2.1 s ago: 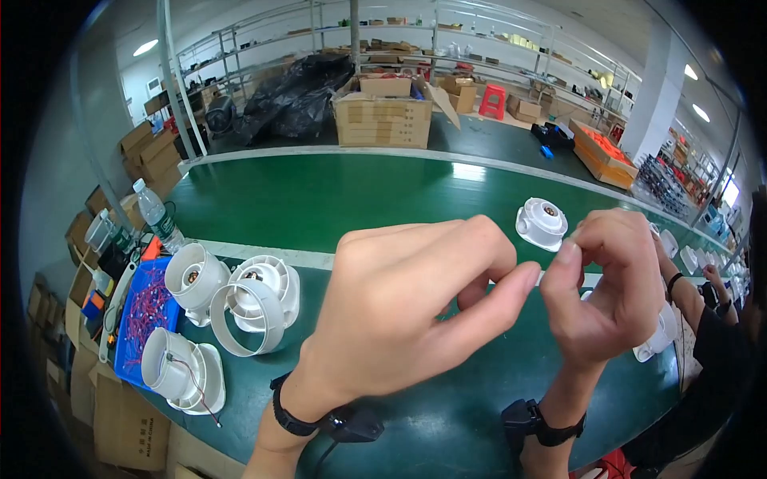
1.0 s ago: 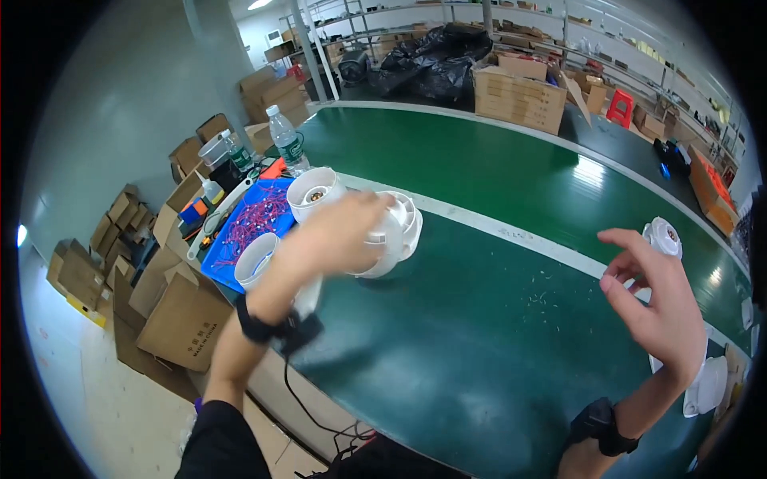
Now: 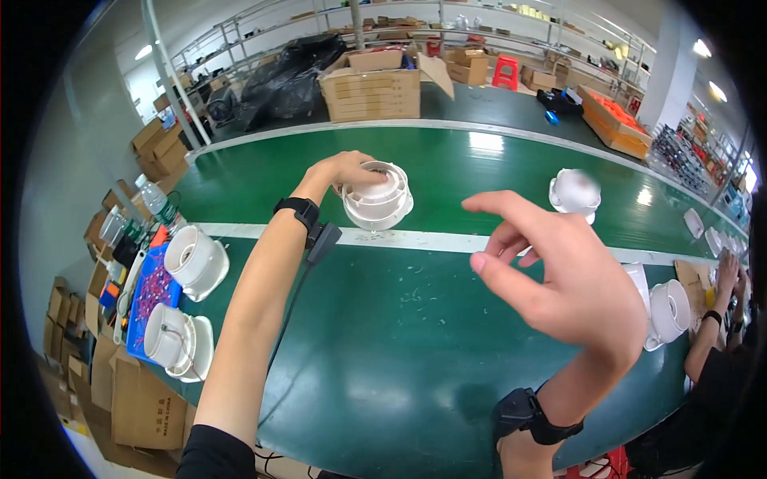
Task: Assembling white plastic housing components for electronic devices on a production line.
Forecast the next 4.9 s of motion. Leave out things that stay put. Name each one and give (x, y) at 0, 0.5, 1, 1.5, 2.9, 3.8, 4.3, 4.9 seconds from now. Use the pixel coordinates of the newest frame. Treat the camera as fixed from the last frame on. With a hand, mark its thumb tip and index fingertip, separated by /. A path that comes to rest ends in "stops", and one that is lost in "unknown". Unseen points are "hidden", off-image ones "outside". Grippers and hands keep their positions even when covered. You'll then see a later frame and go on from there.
white plastic motor base: (379, 198) (396, 195) stops
white plastic ring with wire: (373, 193) (299, 174) (217, 227) stops
white plastic motor base: (189, 350) (189, 350) (189, 350) (188, 343) (265, 312) stops
white plastic ring with wire: (169, 335) (169, 335) (169, 335) (167, 339) (357, 250) (287, 267) (297, 269) (320, 268)
left hand: (380, 180)/(377, 168) (286, 175)/(288, 182) (188, 319)/(179, 298) (210, 349)/(211, 333) (358, 215)/(368, 184) (330, 231)/(312, 210) (338, 235)/(323, 218) (356, 233)/(344, 216)
right hand: (487, 261)/(480, 215) (528, 249)/(514, 200) (475, 223)/(470, 206) (436, 257)/(421, 232) (396, 212)/(410, 189) (363, 255)/(344, 234) (368, 254)/(351, 241) (389, 246)/(380, 236)

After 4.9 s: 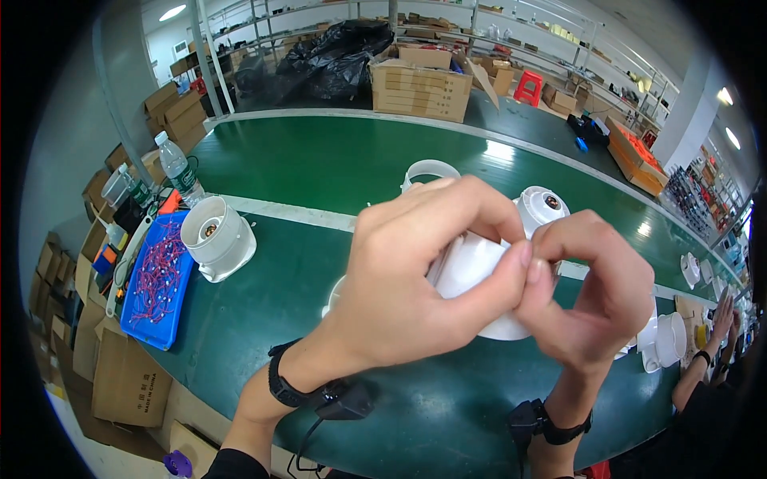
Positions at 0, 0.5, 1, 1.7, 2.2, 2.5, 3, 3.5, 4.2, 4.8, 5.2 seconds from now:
white plastic ring with wire: (485, 283) (500, 253) (499, 274) (497, 288) (496, 280) (496, 268) (492, 264) (483, 262) (485, 258) (488, 257) (496, 271)
left hand: (509, 248)/(505, 230) (428, 153)/(470, 164) (489, 245)/(494, 213) (484, 261)/(482, 227) (504, 245)/(486, 257) (500, 269)/(475, 264) (501, 266)/(473, 260) (483, 273)/(466, 268) (479, 273)/(469, 269) (486, 281)/(470, 274) (450, 177)/(460, 211)
right hand: (529, 264)/(541, 256) (556, 306)/(540, 215) (517, 279)/(526, 242) (554, 262)/(562, 295) (545, 277)/(569, 254) (516, 294)/(535, 286) (517, 285)/(532, 275) (507, 292)/(524, 280) (510, 298)/(524, 287) (526, 293)/(544, 281) (522, 300)/(544, 252)

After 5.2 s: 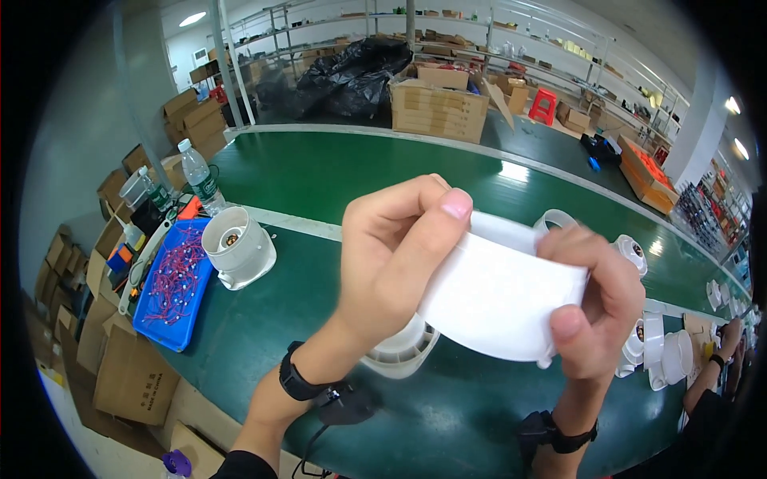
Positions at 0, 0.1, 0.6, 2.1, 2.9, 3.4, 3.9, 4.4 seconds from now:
white plastic motor base: (398, 341) (398, 341) (398, 341) (398, 341) (382, 202) (376, 186) (420, 201) (420, 201)
white plastic ring with wire: (503, 289) (503, 294) (490, 292) (516, 276) (526, 235) (523, 223) (540, 238) (540, 238)
left hand: (465, 205)/(473, 235) (453, 192)/(466, 222) (403, 290)/(407, 309) (453, 253)/(458, 227) (370, 226)/(375, 160) (366, 195)/(364, 151) (421, 347)/(436, 284) (437, 346)/(452, 288)
right hand: (527, 315)/(549, 272) (525, 318)/(550, 293) (508, 307)/(543, 309) (509, 251)/(513, 247) (511, 249)/(524, 228) (507, 258)/(524, 224) (532, 237)/(531, 221) (653, 336)/(663, 335)

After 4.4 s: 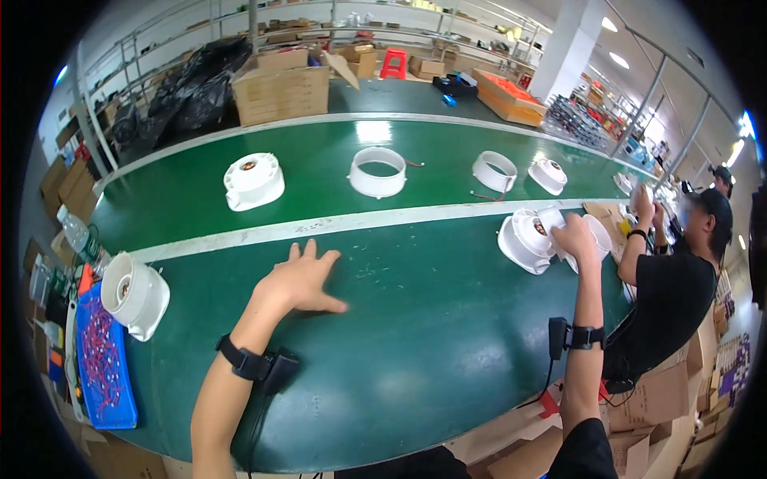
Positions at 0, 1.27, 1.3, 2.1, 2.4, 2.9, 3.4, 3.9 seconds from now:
white plastic motor base: (525, 242) (455, 286) (453, 285) (342, 328) stops
white plastic ring with wire: (554, 230) (467, 262) (466, 262) (339, 306) stops
white plastic motor base: (588, 248) (588, 248) (588, 248) (567, 247) (533, 249) (496, 276) (438, 305) (435, 303)
white plastic ring with wire: (596, 237) (596, 237) (596, 237) (558, 242) (543, 243) (509, 275) (461, 301) (450, 300)
left hand: (341, 312)/(333, 253) (377, 308)/(381, 245) (381, 313)/(386, 248) (380, 306)/(390, 261) (366, 284)/(370, 245) (130, 274)/(116, 240) (155, 279)/(147, 240) (357, 333)/(357, 261)
right hand: (556, 229)/(566, 225) (445, 292)/(450, 278) (447, 290)/(453, 275) (551, 261)/(546, 241) (532, 251)/(525, 229) (485, 296)/(477, 275) (443, 337)/(423, 315) (421, 336)/(404, 316)

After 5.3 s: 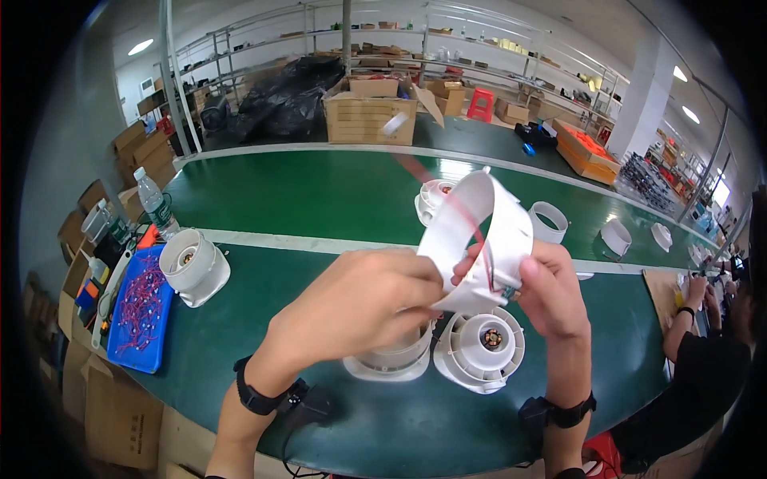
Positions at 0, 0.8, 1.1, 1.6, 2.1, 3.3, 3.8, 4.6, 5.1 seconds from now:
white plastic ring with wire: (387, 329) (387, 329) (387, 329) (387, 329) (387, 329) (387, 329) (387, 329) (398, 281) (430, 271)
white plastic motor base: (481, 347) (481, 347) (481, 347) (477, 346) (474, 346) (328, 200) stops
white plastic ring with wire: (477, 241) (440, 267) (467, 244) (331, 205) (403, 219) stops
left hand: (432, 315)/(435, 298) (442, 278)/(431, 269) (439, 286)/(427, 275) (300, 205)/(306, 199) (307, 217)/(305, 218) (262, 210)/(263, 207) (275, 205)/(279, 204) (393, 313)/(389, 279) (392, 347)/(390, 299)
right hand: (507, 266)/(477, 256) (442, 345)/(434, 329) (470, 292)/(459, 280) (486, 359)/(479, 316) (470, 363)/(486, 313) (291, 202)/(301, 173) (321, 165)/(325, 148) (429, 316)/(430, 295) (464, 290)/(467, 292)

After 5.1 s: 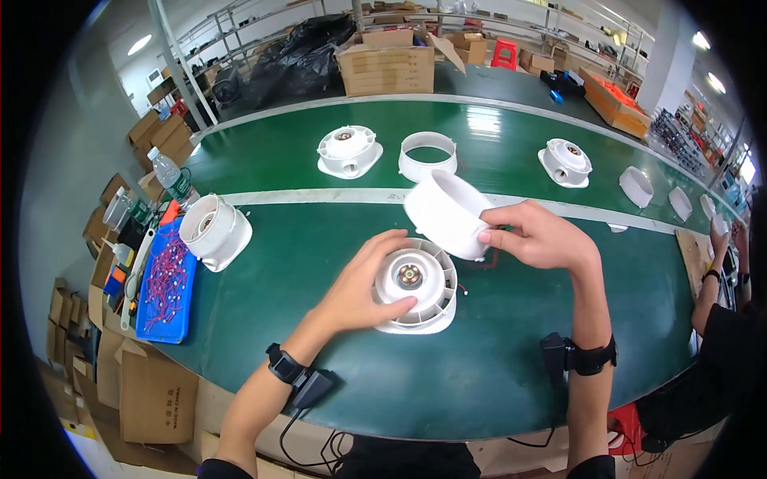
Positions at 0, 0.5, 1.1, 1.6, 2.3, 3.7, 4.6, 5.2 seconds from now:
white plastic ring with wire: (451, 214) (460, 174) (452, 198) (433, 209) (420, 207) (432, 222) (424, 226) (427, 228)
left hand: (413, 298)/(410, 247) (450, 193)/(455, 187) (440, 216)/(436, 217) (364, 158)/(356, 117) (403, 200)/(392, 151) (441, 253)/(430, 142) (427, 222)/(441, 171) (401, 289)/(414, 232)
right hand: (488, 235)/(491, 238) (470, 242)/(460, 240) (475, 227)/(485, 237) (465, 243)/(469, 242) (455, 274)/(445, 258) (463, 275)/(441, 229) (450, 285)/(449, 258) (462, 289)/(444, 270)

